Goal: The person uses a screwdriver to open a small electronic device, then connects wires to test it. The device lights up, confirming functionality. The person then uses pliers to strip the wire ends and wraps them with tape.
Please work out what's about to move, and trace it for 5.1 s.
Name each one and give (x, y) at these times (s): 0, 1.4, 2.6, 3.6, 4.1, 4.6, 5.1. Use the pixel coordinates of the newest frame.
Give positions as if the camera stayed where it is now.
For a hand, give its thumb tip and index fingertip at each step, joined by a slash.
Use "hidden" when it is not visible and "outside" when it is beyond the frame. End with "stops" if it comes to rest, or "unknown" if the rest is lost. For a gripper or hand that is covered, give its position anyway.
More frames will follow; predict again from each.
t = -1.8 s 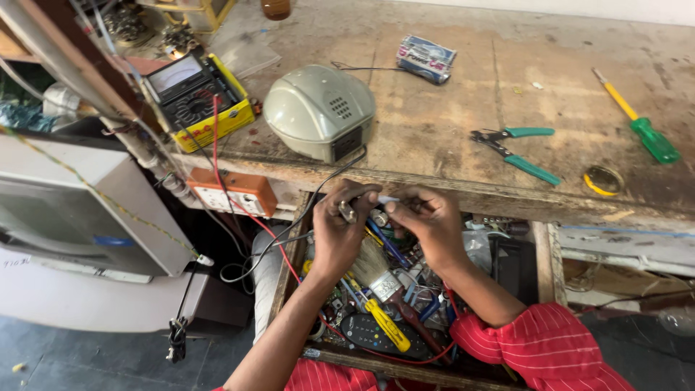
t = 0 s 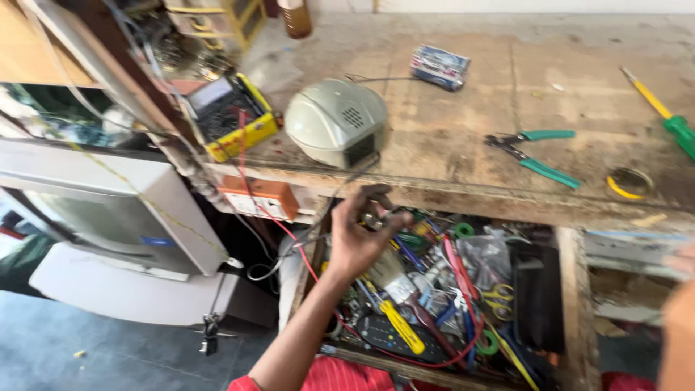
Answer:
dark power cord with plug: (304, 235) (304, 235) hidden (349, 269) (384, 240) (400, 206) (412, 250)
left hand: (406, 218)/(389, 190) (367, 194)/(353, 168) (349, 224)/(348, 216) (338, 249)/(347, 236) (337, 215)/(339, 218) (344, 243)/(318, 198) (417, 265)/(409, 233)
right hand: (684, 232)/(682, 223) (398, 206)/(390, 179) (377, 200)/(375, 188) outside (388, 351)/(349, 325) (421, 245)/(425, 239) (441, 275)/(425, 240)

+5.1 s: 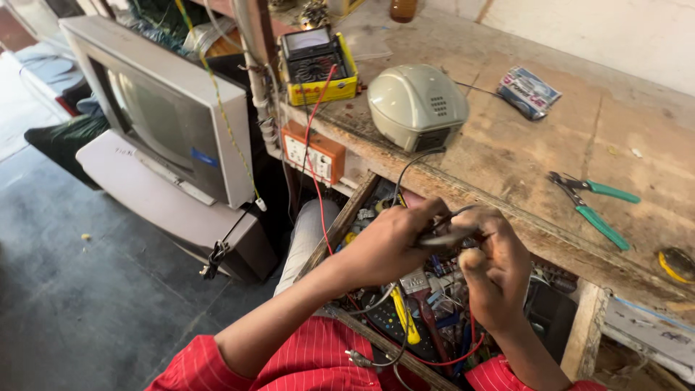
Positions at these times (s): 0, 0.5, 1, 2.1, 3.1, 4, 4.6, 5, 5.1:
dark power cord with plug: (440, 237) (364, 182) (338, 165) (364, 172) (411, 181) (409, 179) (378, 175) (392, 187) (403, 219)
left hand: (443, 249)/(447, 218) (377, 139)/(389, 154) (329, 119)/(350, 136) (355, 125)/(368, 160) (436, 186)/(433, 193) (436, 181)/(433, 196) (410, 181)/(399, 194) (414, 219)/(391, 197) (411, 249)/(391, 219)
right hand: (469, 258)/(459, 229) (366, 324)/(346, 297) (394, 360)/(356, 313) (367, 304)/(362, 269) (427, 251)/(436, 224) (428, 239)/(415, 216) (426, 241)/(427, 238) (461, 220)/(456, 212) (439, 238)/(432, 225)

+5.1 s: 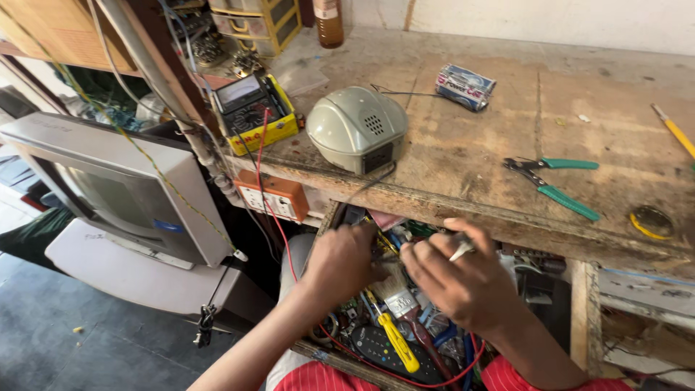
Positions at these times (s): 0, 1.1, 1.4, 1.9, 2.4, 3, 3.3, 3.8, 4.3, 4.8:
dark power cord with plug: (380, 248) (373, 237) (369, 242) (374, 248) (388, 249) (274, 220) (257, 228) (275, 253) stops
red multimeter test lead: (291, 263) (291, 263) (291, 263) (291, 263) (291, 263) (291, 263) (291, 263) (291, 263) (291, 263) (282, 305)
left hand: (397, 276)/(370, 249) (361, 242)/(380, 229) (356, 244)/(371, 241) (355, 242)/(362, 264) (389, 259)/(379, 245) (237, 210)/(256, 210) (225, 222)/(234, 217) (224, 225)/(210, 220) (387, 342)/(387, 318) (321, 381)/(316, 363)
right hand: (419, 262)/(409, 250) (398, 284)/(377, 278) (393, 289)/(375, 272) (384, 267)/(382, 262) (396, 263)/(394, 244) (387, 286)/(390, 268) (372, 290)/(374, 270) (374, 260)/(388, 229) (383, 262)/(392, 213) (398, 263)/(394, 247)

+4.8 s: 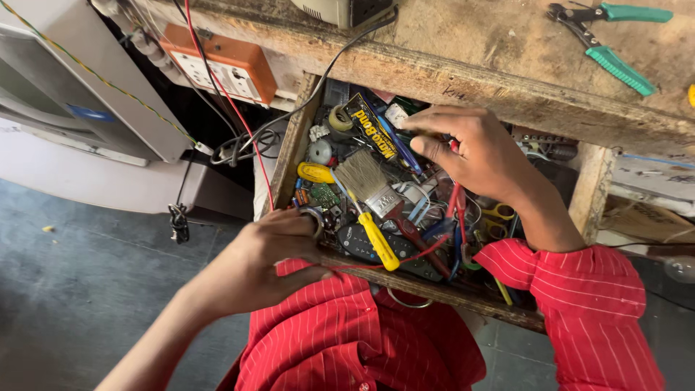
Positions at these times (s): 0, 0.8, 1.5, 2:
red multimeter test lead: (271, 209) (200, 156) (262, 127) (262, 127)
wooden drawer full of tools: (429, 198) (429, 198) (407, 202) (410, 237)
left hand: (325, 282)/(318, 264) (130, 140)/(113, 132) (330, 283)/(339, 265) (339, 365)/(332, 341)
right hand: (411, 151)/(404, 131) (431, 184)/(432, 179) (440, 321)/(447, 292) (435, 377)/(444, 364)

